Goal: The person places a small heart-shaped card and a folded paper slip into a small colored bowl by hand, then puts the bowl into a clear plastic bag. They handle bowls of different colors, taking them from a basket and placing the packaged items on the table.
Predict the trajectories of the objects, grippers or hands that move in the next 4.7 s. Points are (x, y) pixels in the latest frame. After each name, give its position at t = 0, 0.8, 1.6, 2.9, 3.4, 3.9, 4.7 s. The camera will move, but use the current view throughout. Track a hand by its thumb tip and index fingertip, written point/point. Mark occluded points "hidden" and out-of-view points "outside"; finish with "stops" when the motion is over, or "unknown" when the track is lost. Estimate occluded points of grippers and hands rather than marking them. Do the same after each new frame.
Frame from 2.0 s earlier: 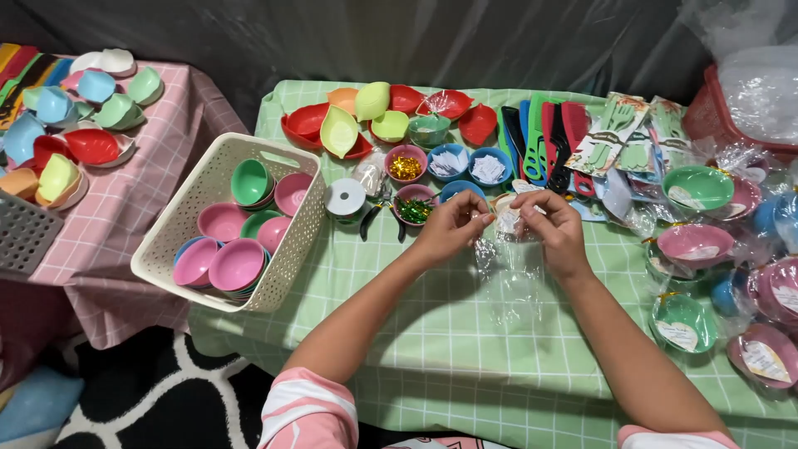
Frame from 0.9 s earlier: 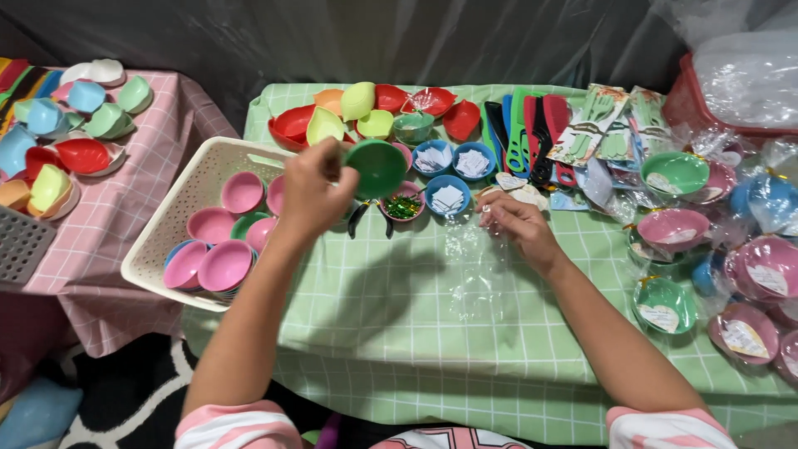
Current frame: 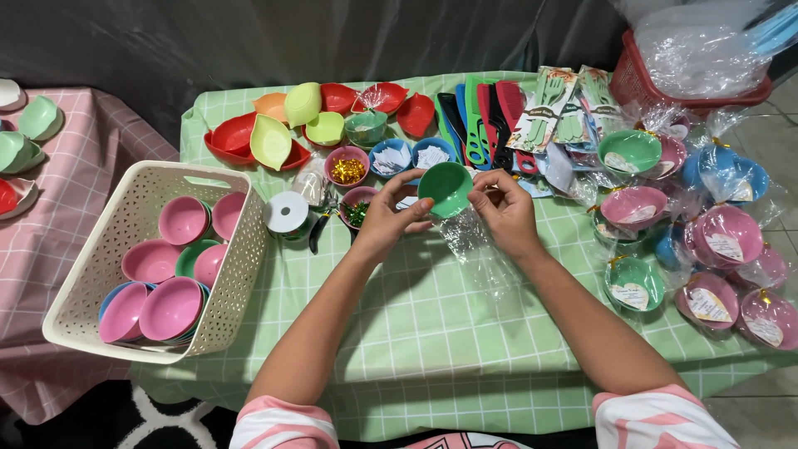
small green bowl: (445, 190) (446, 195) (466, 216) (439, 200) (460, 216) (460, 215) (452, 219)
clear plastic bag: (481, 253) (471, 248) (471, 257) (437, 251) (457, 263) (461, 266) (459, 274)
heart-shaped card: hidden hidden hidden hidden (479, 183) (451, 212) (451, 217)
left hand: (434, 200)/(426, 173) (434, 212)/(429, 176) (449, 213)/(453, 194) (410, 188)/(424, 176) (435, 200)/(450, 185) (436, 202)/(448, 186) (425, 197)/(429, 194)
right hand: (470, 189)/(474, 191) (467, 199)/(461, 172) (463, 191)/(457, 184) (493, 174)/(491, 170) (482, 188)/(492, 191) (456, 200)/(457, 197) (467, 201)/(455, 184)

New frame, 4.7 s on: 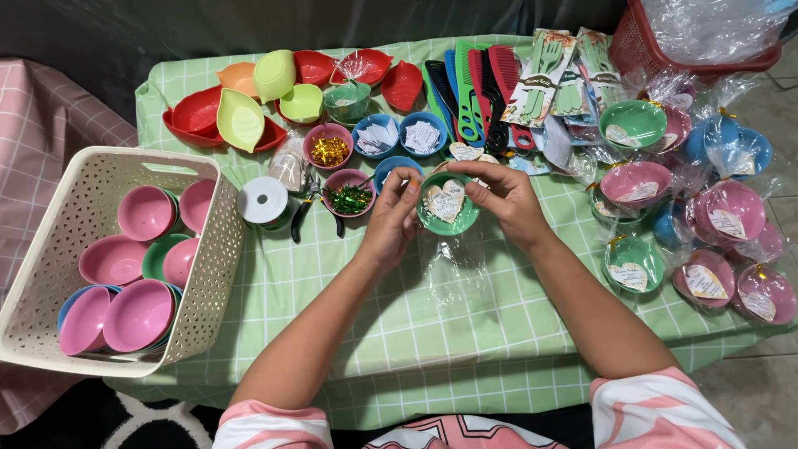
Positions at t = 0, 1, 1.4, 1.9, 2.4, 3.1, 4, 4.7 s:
small green bowl: (448, 205) (435, 233) (425, 247) (415, 266) (439, 215) (424, 209) (282, 151) (285, 151)
clear plastic bag: (455, 262) (436, 244) (425, 241) (415, 246) (441, 206) (432, 189) (271, 115) (278, 117)
heart-shaped card: (445, 201) (436, 226) (427, 237) (417, 257) (441, 211) (425, 207) (280, 150) (285, 150)
left hand: (416, 179)/(420, 176) (411, 176)/(411, 185) (411, 176)/(409, 185) (416, 178)/(412, 188) (480, 256)/(432, 168) (460, 228)/(407, 161) (320, 135)/(236, 115) (320, 136)/(244, 113)
right hand: (463, 184)/(450, 164) (462, 189)/(453, 185) (440, 211)/(450, 214) (429, 227)/(440, 225) (457, 192)/(470, 192) (449, 202)/(460, 152) (370, 194)/(362, 185) (372, 182)/(360, 174)

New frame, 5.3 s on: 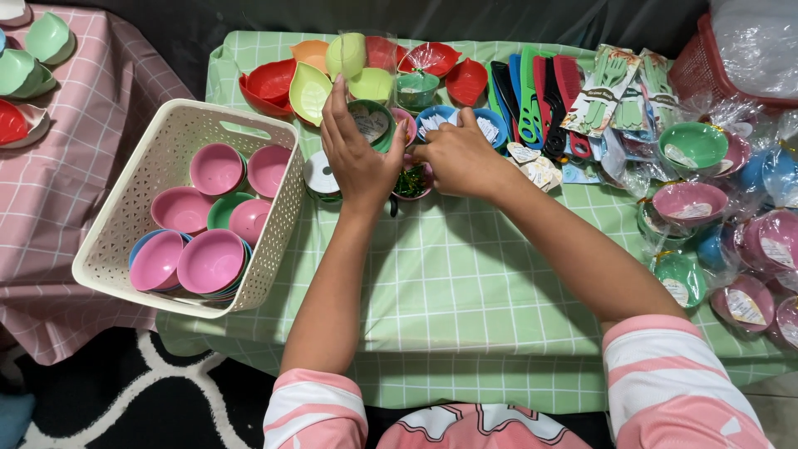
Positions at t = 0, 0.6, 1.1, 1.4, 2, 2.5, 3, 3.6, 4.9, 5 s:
small green bowl: (369, 125) (427, 150) (501, 198) (489, 214) (488, 226) (485, 215) (495, 232) (500, 236) (512, 224) (510, 226)
clear plastic bag: (369, 90) (433, 120) (499, 182) (490, 199) (489, 211) (488, 205) (499, 215) (503, 209) (511, 192) (512, 192)
heart-shaped card: (369, 125) (428, 148) (499, 193) (489, 211) (485, 224) (482, 216) (496, 235) (498, 239) hidden hidden
gold twist tie: hidden (491, 216) hidden hidden hidden hidden hidden hidden (498, 176) (500, 195)
left hand: (402, 117)/(341, 82) (461, 155)/(408, 100) (537, 232)/(476, 141) (483, 172)/(482, 153) (493, 173)/(486, 178) (499, 184)/(489, 175) (512, 198)/(512, 185) (493, 178)/(493, 173) (501, 188)/(493, 164) (506, 196)/(502, 182)
right hand: (435, 172)/(410, 162) (503, 226)/(504, 217) (512, 178)/(504, 155) (497, 195)/(495, 165) (479, 213)/(474, 191) (508, 185)/(489, 179) (515, 185)/(496, 196) (499, 191)/(502, 211) (515, 191)/(512, 203) (514, 190)/(513, 202)

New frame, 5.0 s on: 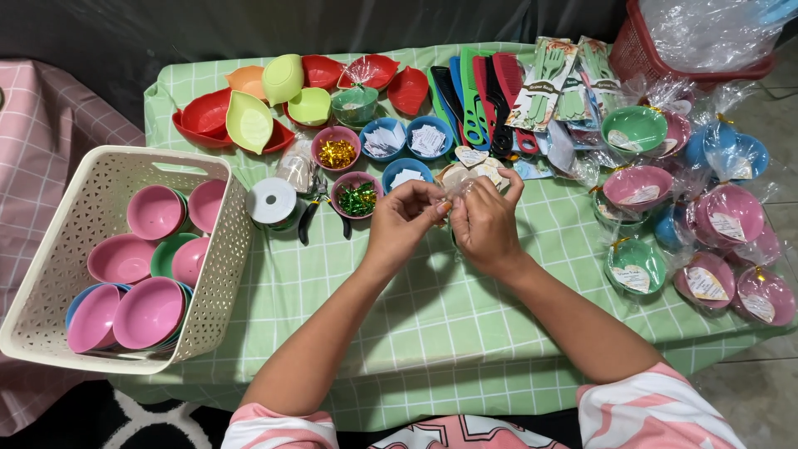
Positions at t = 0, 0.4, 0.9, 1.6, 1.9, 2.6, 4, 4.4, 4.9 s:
small green bowl: (459, 234) hidden hidden hidden hidden (453, 249) (418, 214) (445, 230) (440, 231)
clear plastic bag: (456, 200) (456, 196) (452, 202) (461, 191) (446, 191) (456, 233) (415, 203) (445, 217) (441, 219)
heart-shaped card: hidden hidden hidden hidden hidden (451, 252) (416, 219) (442, 237) (436, 236)
left hand: (449, 205)/(444, 191) (445, 201)/(444, 196) (440, 200)/(440, 193) (452, 210)/(459, 187) (447, 204)/(454, 195) (457, 221)/(464, 210) (410, 178)/(412, 169) (440, 199)/(447, 186) (434, 198)/(438, 186)
right hand: (458, 198)/(460, 210) (444, 212)/(454, 212) (444, 217)/(446, 212) (453, 191)/(436, 169) (440, 210)/(446, 164) (455, 229)/(452, 206) (468, 188)/(467, 180) (464, 185)/(472, 185) (446, 203)/(455, 204)

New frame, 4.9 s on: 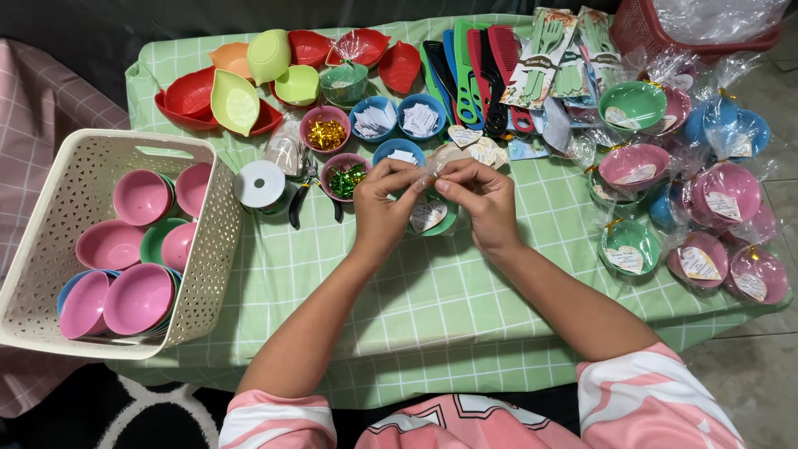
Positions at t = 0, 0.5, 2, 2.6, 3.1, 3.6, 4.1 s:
small green bowl: (431, 212) (428, 217) (426, 216) (441, 216) (447, 208) (437, 211) (441, 216)
clear plastic bag: (433, 200) (428, 203) (429, 208) (444, 207) (451, 199) (443, 198) (446, 204)
left hand: (426, 178)/(429, 166) (437, 188)/(426, 159) (430, 185)/(430, 183) (430, 200)/(445, 203) (447, 200)/(444, 184) (432, 177)/(435, 177) (447, 189)/(450, 183)
right hand: (437, 183)/(447, 184) (442, 190)/(444, 183) (436, 197)/(437, 197) (438, 190)/(448, 180) (448, 183)/(458, 175) (446, 171)/(449, 164) (465, 165)/(462, 147)

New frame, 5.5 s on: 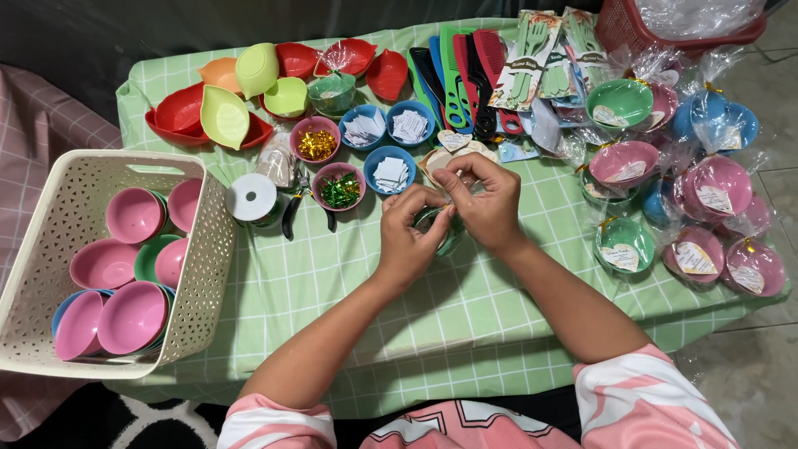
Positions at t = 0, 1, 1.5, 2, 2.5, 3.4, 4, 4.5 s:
small green bowl: (440, 229) (429, 226) (436, 237) (430, 203) (682, 107) (666, 111) stops
clear plastic bag: (444, 220) (434, 213) (437, 225) (426, 195) (682, 94) (665, 98) stops
heart-shaped card: hidden (428, 232) (432, 242) (434, 210) (676, 119) (664, 123) stops
gold twist tie: hidden hidden hidden hidden (682, 77) (663, 82) stops
left hand: (453, 208)/(447, 208) (425, 190)/(424, 195) (441, 205)/(434, 210) (415, 183)/(416, 173) (437, 200)/(433, 170) (432, 206)/(426, 182) (427, 203)/(423, 185) (425, 206)/(421, 183)
right hand: (431, 171)/(441, 175) (448, 174)/(442, 157) (425, 178)/(417, 172) (456, 204)/(452, 176) (718, 114)/(727, 79) (691, 13)/outside outside unknown

